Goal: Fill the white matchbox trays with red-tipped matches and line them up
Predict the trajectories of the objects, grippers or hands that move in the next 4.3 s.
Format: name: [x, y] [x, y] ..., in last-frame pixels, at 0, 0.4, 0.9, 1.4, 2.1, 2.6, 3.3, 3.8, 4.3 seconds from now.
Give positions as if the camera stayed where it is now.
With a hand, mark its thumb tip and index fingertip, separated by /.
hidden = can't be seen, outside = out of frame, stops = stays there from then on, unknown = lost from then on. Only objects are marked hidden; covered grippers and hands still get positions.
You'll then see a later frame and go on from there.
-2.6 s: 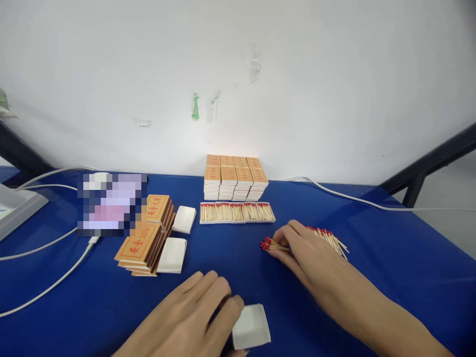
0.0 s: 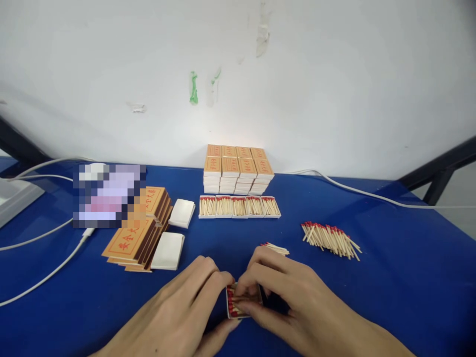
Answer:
white matchbox tray: [244, 300] [243, 299] [243, 298] [240, 292] [240, 294] [240, 293] [243, 296] [241, 300] [243, 287]
bunch of red-tipped matches: [242, 301] [242, 299] [242, 298] [239, 292] hidden hidden hidden hidden hidden
small bunch of red-tipped matches: [275, 249] [274, 249] [274, 249] [263, 257] [240, 290] hidden hidden hidden hidden
left hand: [238, 305]/[234, 298] [224, 303]/[234, 284] [222, 307]/[236, 285] [223, 301]/[235, 282] [231, 305]/[236, 282] [228, 306]/[233, 273] [222, 314]/[239, 270] [222, 311]/[232, 277] [222, 329]/[224, 274]
right hand: [240, 301]/[244, 308] [258, 254]/[258, 268] [272, 243]/[278, 238] [273, 261]/[270, 269] [269, 291]/[261, 309] [256, 282]/[256, 300] [252, 290]/[259, 303] [253, 309]/[241, 285] [254, 308]/[240, 254]

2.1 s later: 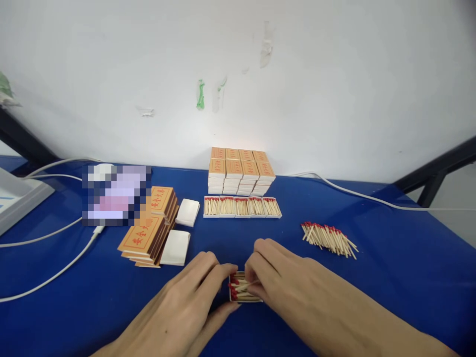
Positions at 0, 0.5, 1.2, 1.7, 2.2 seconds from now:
left hand: [237, 297]/[241, 276] [234, 298]/[239, 268] [228, 306]/[244, 265] [229, 303]/[238, 271] [228, 321]/[230, 268]
right hand: [272, 286]/[264, 302] [259, 277]/[260, 293] [256, 284]/[263, 296] [257, 303]/[246, 280] [258, 301]/[244, 251]

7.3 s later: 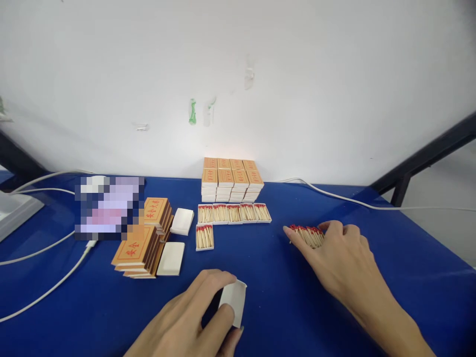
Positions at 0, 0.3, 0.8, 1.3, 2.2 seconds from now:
pile of red-tipped matches: [307, 236] [298, 236] stops
single red-tipped match: hidden hidden [312, 232] [313, 228] [317, 242]
left hand: [224, 317]/[232, 323] [224, 317]/[229, 327] [214, 319]/[241, 309] [220, 318]/[226, 329] [217, 309]/[245, 306]
right hand: [293, 230]/[321, 228] [281, 230]/[304, 231] [319, 227]/[321, 231] [318, 233]/[322, 239] [316, 235]/[319, 244]

